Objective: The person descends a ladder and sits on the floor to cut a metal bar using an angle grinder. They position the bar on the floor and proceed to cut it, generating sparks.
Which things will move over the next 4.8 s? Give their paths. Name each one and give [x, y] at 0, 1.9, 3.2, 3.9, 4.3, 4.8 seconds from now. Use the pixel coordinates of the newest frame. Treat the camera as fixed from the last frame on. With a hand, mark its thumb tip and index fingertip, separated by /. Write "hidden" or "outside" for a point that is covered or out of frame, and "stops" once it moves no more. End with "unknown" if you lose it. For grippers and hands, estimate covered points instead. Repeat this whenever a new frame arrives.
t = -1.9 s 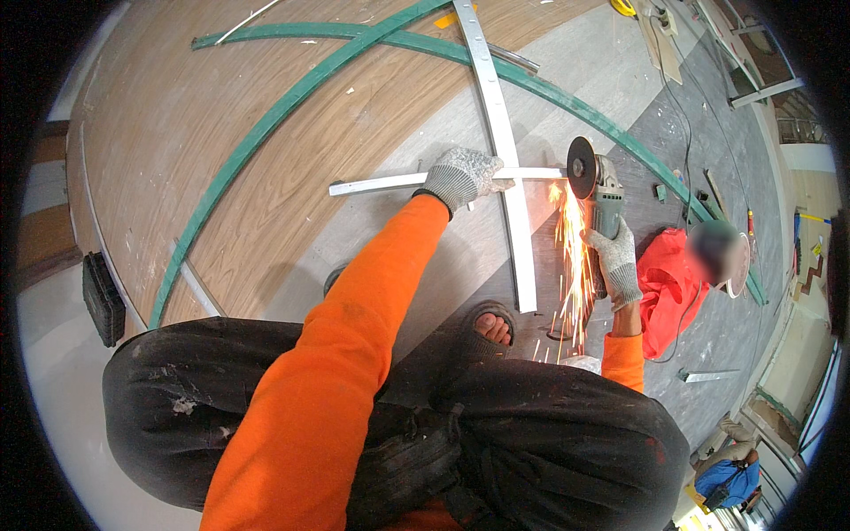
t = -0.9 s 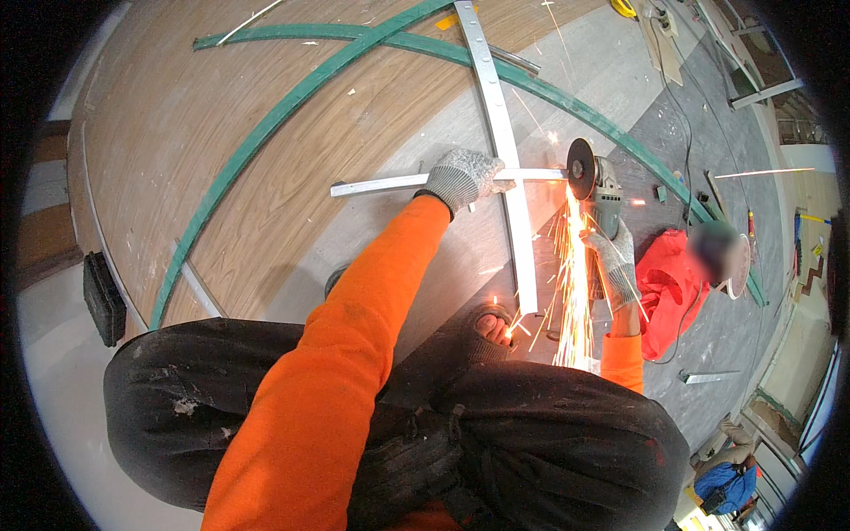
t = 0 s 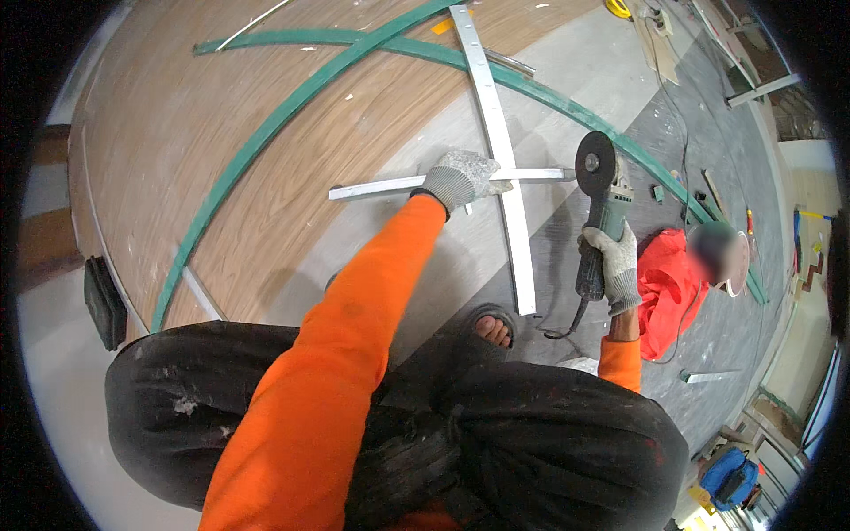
right hand: [587, 230]/[594, 219] [578, 226]/[586, 212] stops

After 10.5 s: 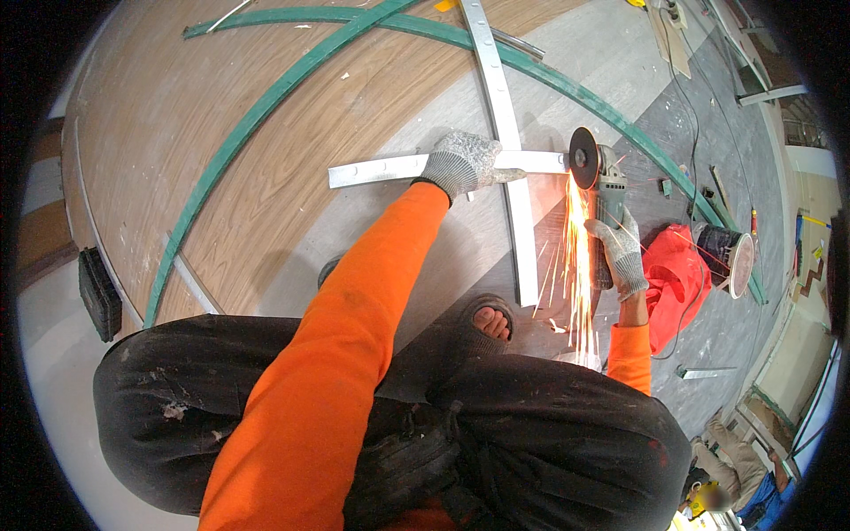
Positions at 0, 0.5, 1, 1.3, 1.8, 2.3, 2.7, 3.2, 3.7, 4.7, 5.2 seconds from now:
angle grinder: [610, 199] [609, 199] [611, 200] [601, 208] [601, 206] [601, 192] [599, 178] [635, 197] [646, 240] [634, 234] [615, 236]
short silver metal bar: [448, 163] [447, 163] [447, 163] [448, 166] [449, 164] [448, 164] [448, 165] [456, 165] [510, 125] [499, 120] [595, 92]
left hand: [515, 175]/[493, 155] [517, 175]/[493, 155] [519, 178]/[494, 156] [520, 179]/[494, 157] [520, 177]/[502, 155] [519, 178]/[499, 156] [516, 177]/[495, 157] [508, 177]/[494, 148] [503, 138]/[484, 117] [495, 129]/[480, 130] [591, 102]/[588, 98]
right hand: [589, 223]/[597, 206] [587, 220]/[596, 204] [589, 221]/[596, 204] [586, 230]/[596, 216] [584, 225]/[591, 211] [581, 211]/[590, 198] [580, 198]/[586, 186] [615, 212]/[623, 203] [624, 242]/[652, 229] [640, 244]/[628, 230] [615, 247]/[607, 226]

